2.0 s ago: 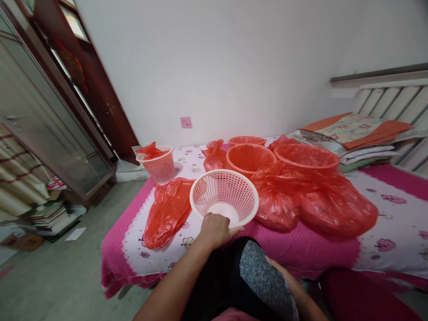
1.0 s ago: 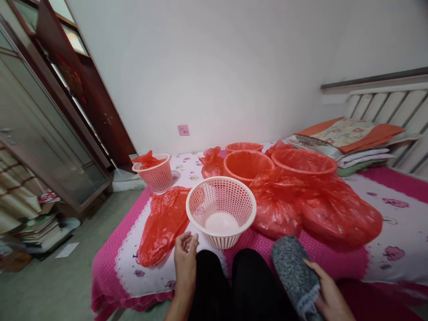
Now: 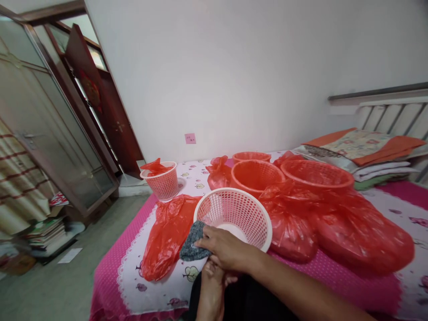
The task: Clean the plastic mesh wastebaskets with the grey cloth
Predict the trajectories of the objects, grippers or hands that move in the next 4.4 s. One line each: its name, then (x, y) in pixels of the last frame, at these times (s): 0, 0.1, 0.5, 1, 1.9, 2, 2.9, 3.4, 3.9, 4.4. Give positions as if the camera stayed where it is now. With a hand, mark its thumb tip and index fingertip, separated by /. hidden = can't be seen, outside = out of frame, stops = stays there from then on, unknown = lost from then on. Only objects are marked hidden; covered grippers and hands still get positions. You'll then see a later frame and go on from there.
pale pink mesh wastebasket: (234, 218) (234, 219) (239, 223) (232, 237) (237, 234) (236, 233) (234, 229) (231, 226) (233, 229) (233, 234)
grey cloth: (194, 243) (194, 244) (191, 220) (211, 207) (267, 227) (270, 233) (258, 289) (264, 290) (257, 197) (216, 190)
left hand: (228, 255)/(227, 257) (227, 257)/(227, 258) (233, 261)/(232, 259) (233, 266)/(232, 265) (237, 268)/(235, 265) (236, 268)/(235, 266) (233, 263)/(233, 255) (228, 260)/(231, 257) (227, 265)/(228, 258) (223, 262)/(224, 255)
right hand: (209, 253)/(197, 249) (202, 258)/(199, 255) (197, 228)/(194, 228) (203, 199)/(201, 195) (264, 207)/(266, 211) (268, 213)/(272, 219) (258, 274)/(256, 272) (259, 274)/(249, 260) (261, 190)/(258, 188) (218, 192)/(213, 189)

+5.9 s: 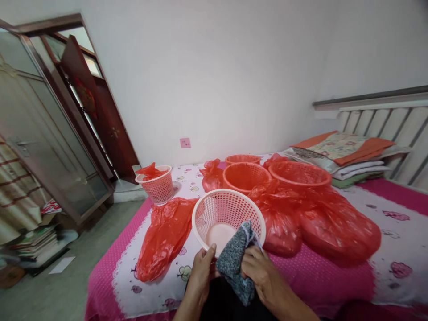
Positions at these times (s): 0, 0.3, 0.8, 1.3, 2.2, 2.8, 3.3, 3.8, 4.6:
pale pink mesh wastebasket: (227, 221) (223, 223) (222, 225) (212, 220) (209, 208) stops
grey cloth: (237, 259) (238, 259) (252, 247) (251, 292) (248, 290) (239, 243) (238, 242) (241, 246) (241, 246)
left hand: (217, 243)/(217, 252) (213, 246)/(220, 255) (214, 244)/(224, 251) (212, 239)/(218, 238) (210, 231)/(212, 240) (209, 298)/(215, 287) (211, 295)/(215, 279) (209, 279)/(210, 268) (205, 279)/(209, 267)
right hand: (243, 270)/(246, 281) (246, 269)/(244, 280) (260, 255)/(256, 266) (254, 290)/(253, 297) (255, 309)/(243, 303) (244, 250)/(241, 235) (242, 261)/(236, 246) (260, 271)/(258, 266) (272, 272)/(268, 270)

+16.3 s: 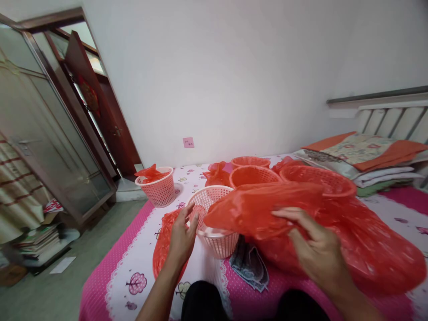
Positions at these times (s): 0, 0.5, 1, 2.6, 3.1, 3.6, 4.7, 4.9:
pale pink mesh wastebasket: (217, 227) (217, 227) (217, 227) (217, 227) (215, 226) (217, 228) (224, 241) (220, 240)
red plastic bag: (257, 211) (231, 225) (213, 225) (215, 229) (214, 227) (217, 228) (222, 239) (219, 238)
left hand: (196, 214)/(195, 204) (203, 233)/(196, 212) (180, 224)/(167, 214) unknown
right hand: (286, 224)/(272, 215) (233, 255)/(217, 249) (246, 260)/(239, 244) (238, 223)/(237, 223) (239, 230)/(240, 229) (241, 229)/(240, 227) (215, 202)/(220, 199) (210, 205)/(218, 198)

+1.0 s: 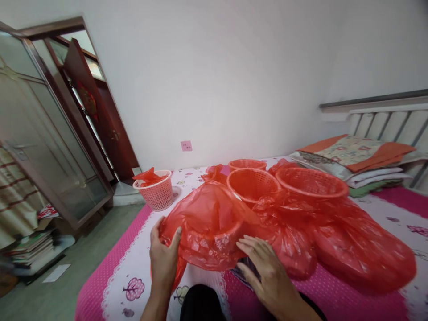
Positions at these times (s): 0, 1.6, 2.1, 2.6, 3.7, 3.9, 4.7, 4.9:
pale pink mesh wastebasket: (214, 234) (214, 234) (211, 228) (214, 228) (219, 242) (215, 240) stops
red plastic bag: (211, 227) (213, 232) (213, 230) (215, 231) (220, 241) (217, 241) stops
right hand: (243, 261)/(236, 245) (236, 225)/(235, 225) (237, 232)/(238, 231) (239, 231)/(238, 229) (212, 205)/(218, 202) (208, 207)/(216, 200) (212, 210)/(216, 194) (209, 208)/(215, 192)

